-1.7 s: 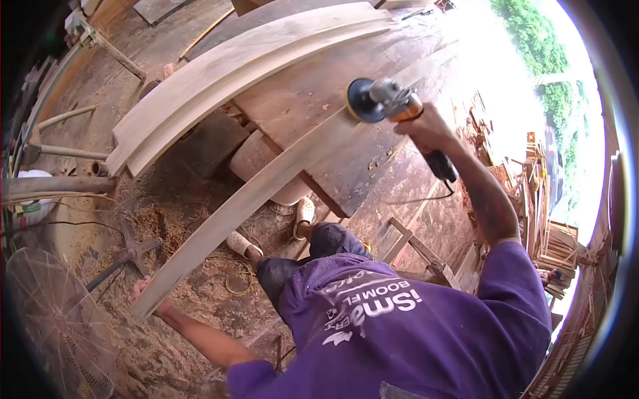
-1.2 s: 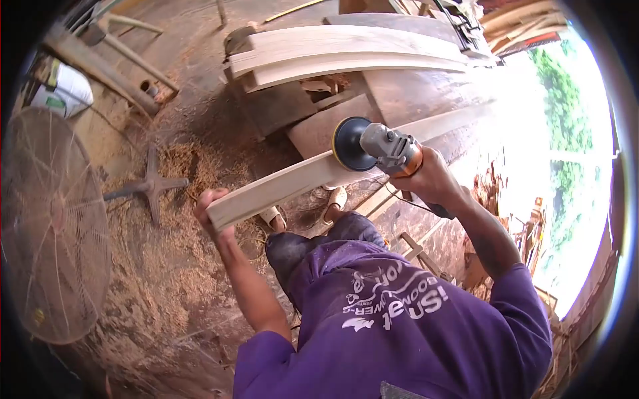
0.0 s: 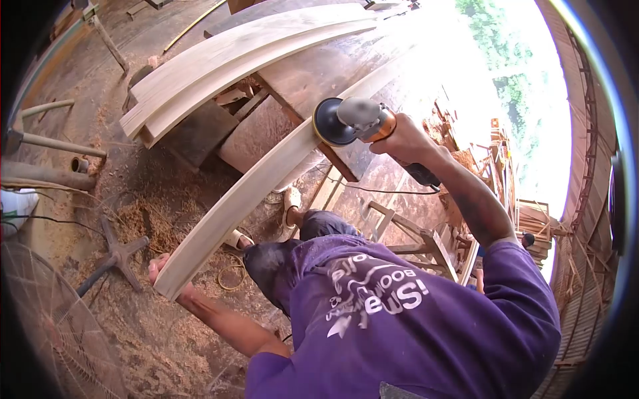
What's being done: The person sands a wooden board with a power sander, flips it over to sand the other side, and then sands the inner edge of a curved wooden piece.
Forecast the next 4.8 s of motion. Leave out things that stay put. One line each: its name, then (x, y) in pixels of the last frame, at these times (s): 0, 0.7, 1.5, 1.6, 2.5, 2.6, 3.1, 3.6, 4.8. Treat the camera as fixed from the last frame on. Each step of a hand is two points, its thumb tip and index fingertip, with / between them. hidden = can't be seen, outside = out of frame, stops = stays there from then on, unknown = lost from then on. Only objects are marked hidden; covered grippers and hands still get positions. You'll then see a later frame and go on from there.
orange and black power sander: (379, 126) (413, 75) (238, 204) (221, 223) (384, 115) (370, 121) (305, 213) (400, 127) (398, 111)
long pale wooden board: (295, 152) (284, 156) (233, 213) (230, 220) (283, 158) (280, 160) (294, 147) (301, 135) (319, 116)
left hand: (151, 267)/(164, 265) (161, 270)/(148, 271) (157, 258)/(168, 257) (157, 255)/(168, 256) (152, 262)/(165, 260) (152, 262)/(165, 261) (134, 284)/(156, 270) (150, 278)/(153, 277) (159, 256)/(159, 276)
right hand: (375, 148)/(374, 134) (409, 84)/(411, 86) (244, 231)/(238, 212) (227, 252)/(221, 229) (373, 130)/(377, 128) (360, 140)/(364, 138) (308, 238)/(305, 208) (391, 145)/(391, 140) (396, 127)/(396, 124)

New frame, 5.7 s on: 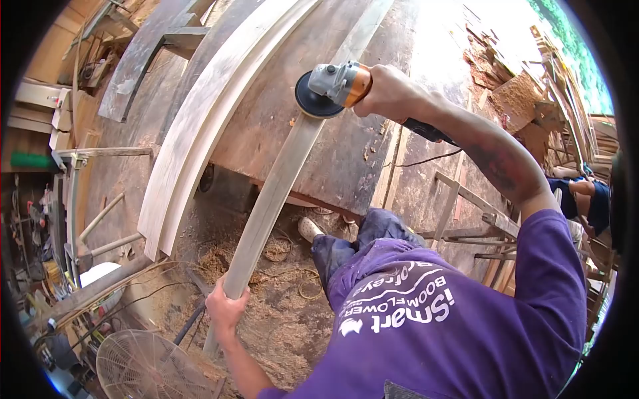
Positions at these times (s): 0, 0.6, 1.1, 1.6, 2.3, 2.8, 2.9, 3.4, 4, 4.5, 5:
orange and black power sander: (354, 86) (283, 220) (377, 82) (322, 141) (353, 98) (396, 26) (394, 15) outside (373, 44) (299, 131) (403, 16)
long pale wooden board: (301, 142) (291, 157) (300, 153) (286, 182) (297, 161) (333, 98) (335, 93) (328, 87) (314, 116) (318, 99) (342, 64)
left hand: (247, 290)/(229, 275) (246, 290)/(231, 277) (244, 288)/(229, 274) (245, 288)/(229, 273) (246, 291)/(228, 273) (244, 294)/(226, 277) (244, 298)/(225, 281) (245, 295)/(219, 290) (245, 290)/(223, 287) (244, 291)/(221, 288) (289, 193)/(260, 181)
right hand: (364, 107)/(370, 98) (305, 238)/(298, 212) (379, 107)/(383, 98) (321, 167)/(323, 146) (353, 122)/(356, 109) (394, 42)/(401, 40) (396, 29)/(402, 29) (412, 12)/(416, 11) (384, 61)/(372, 48) (331, 132)/(311, 125) (414, 30)/(412, 23)

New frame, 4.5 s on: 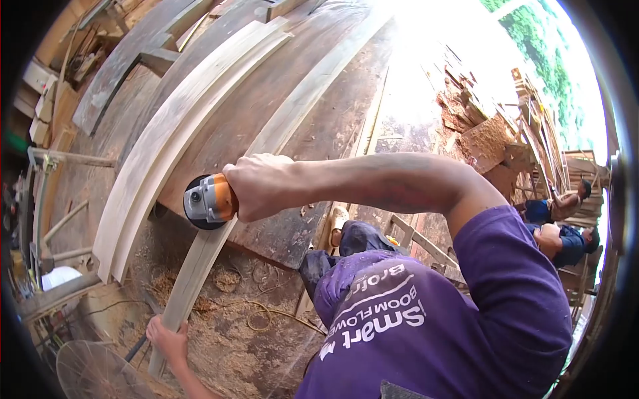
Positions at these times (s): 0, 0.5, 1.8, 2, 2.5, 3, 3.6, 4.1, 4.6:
orange and black power sander: (222, 197) (360, 65) (365, 42) (358, 55) (296, 104) (379, 28) (409, 9) (399, 4) (377, 23)
long pale wooden board: (265, 147) (288, 115) (303, 100) (296, 111) (301, 99) (312, 92) (320, 85) (315, 91) (311, 95)
left hand: (182, 326)/(161, 320) (219, 247)/(193, 233) (234, 216)/(213, 210) (235, 214)/(213, 210) (236, 215)/(214, 209) (234, 220)/(213, 212) (233, 228)/(204, 222) (227, 237)/(196, 227) (233, 224)/(204, 216)
right hand: (251, 201)/(236, 189) (368, 82)/(369, 73) (369, 56)/(366, 50) (363, 69)/(359, 61) (319, 110)/(306, 99) (387, 40)/(389, 37) (414, 18)/(415, 18) (399, 12)/(400, 12) (383, 35)/(380, 32)

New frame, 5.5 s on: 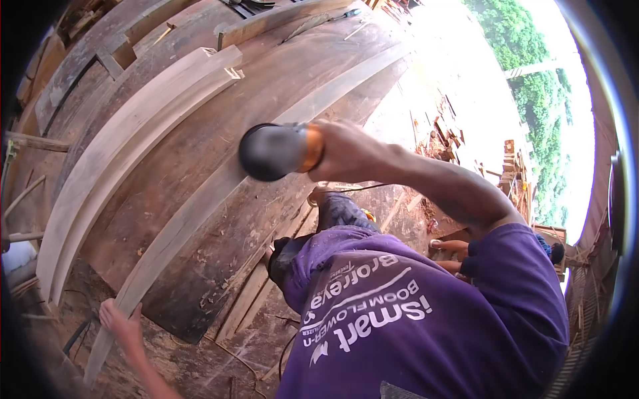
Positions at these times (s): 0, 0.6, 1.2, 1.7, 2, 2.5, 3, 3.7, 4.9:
orange and black power sander: (308, 148) (378, 108) (413, 69) (352, 97) (245, 175) (341, 110) (426, 55) (447, 44) (371, 79)
long pale wooden board: (230, 176) (263, 166) (264, 160) (237, 179) (201, 204) (239, 154) (324, 101) (342, 103) (265, 125)
left hand: (138, 306)/(112, 301) (134, 311)/(111, 303) (131, 314)/(111, 303) (135, 308)/(111, 302) (138, 310)/(111, 303) (150, 292)/(122, 284) (296, 137)/(273, 119) (292, 141)/(278, 119) (259, 171)/(234, 141)
right hand: (316, 171)/(302, 153) (375, 126)/(373, 110) (405, 78)/(410, 82) (347, 117)/(346, 99) (265, 195)/(257, 173) (351, 132)/(343, 121) (427, 64)/(428, 64) (442, 45)/(443, 48) (376, 98)/(371, 90)

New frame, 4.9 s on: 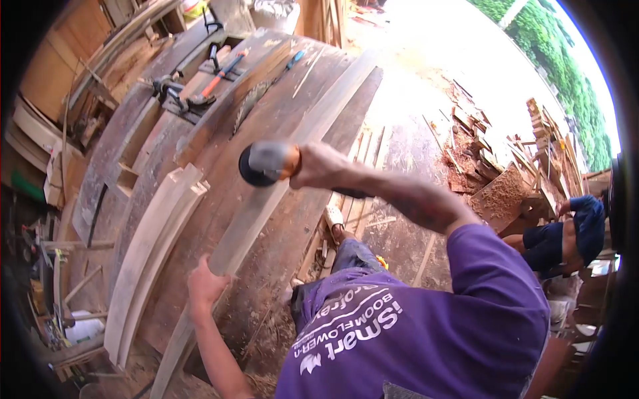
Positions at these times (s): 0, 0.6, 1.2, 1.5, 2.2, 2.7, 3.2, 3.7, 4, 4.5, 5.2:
orange and black power sander: (288, 163) (450, 185) (444, 163) (431, 163) (447, 190) (434, 211) (415, 138) (435, 87) (437, 57) (358, 33) (308, 36)
long pale wooden board: (262, 204) (299, 177) (287, 227) (292, 246) (300, 181) (300, 181) (300, 181) (300, 181) (300, 181) (335, 177) (318, 196)
left hand: (230, 276)/(207, 255) (249, 294)/(234, 276) (261, 299)/(244, 277) (283, 295)/(243, 277) (329, 279)/(291, 249) (404, 262)/(394, 263) (413, 178)/(400, 168) (424, 127)/(400, 121) (381, 170)/(374, 174) (359, 109)/(358, 128) (360, 117)/(358, 130)
right hand: (297, 183)/(297, 171) (432, 198)/(432, 184) (443, 166)/(440, 161) (435, 165)/(433, 165) (437, 203)/(430, 199) (425, 218)/(426, 204) (406, 143)/(407, 142) (425, 100)/(424, 101) (430, 65)/(430, 66) (360, 42)/(356, 42) (314, 44)/(313, 44)

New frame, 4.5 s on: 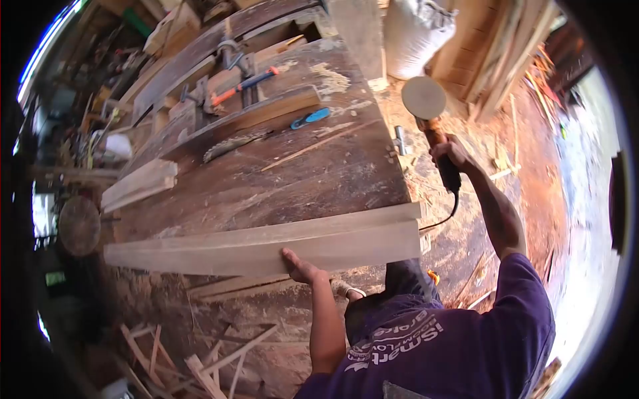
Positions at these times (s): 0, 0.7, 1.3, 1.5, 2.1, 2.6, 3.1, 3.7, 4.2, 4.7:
orange and black power sander: (436, 140) (364, 91) (349, 71) (347, 73) (341, 72) (341, 72) (341, 72) (341, 72) hidden hidden
long pale wooden board: (275, 248) (249, 248) (258, 243) (259, 241) (257, 239) (263, 239) (262, 293) (253, 303) (258, 292) (294, 294)
left hand: (285, 247)/(288, 252) (285, 250)/(287, 252) (286, 250)/(288, 254) (287, 252)/(291, 253) (326, 254)/(329, 247) (351, 261)/(347, 254) (346, 350)/(345, 342) (351, 371)/(351, 366) (349, 386)/(355, 380) (409, 388)/(398, 393)
right hand: (436, 151)/(434, 145) (371, 106)/(376, 103) (358, 92)/(363, 74) (365, 101)/(365, 80) (366, 108)/(378, 75) (397, 245)/(399, 224) (404, 333)/(393, 321) (275, 299)/(279, 291) (220, 313)/(226, 308) (289, 333)/(288, 337)

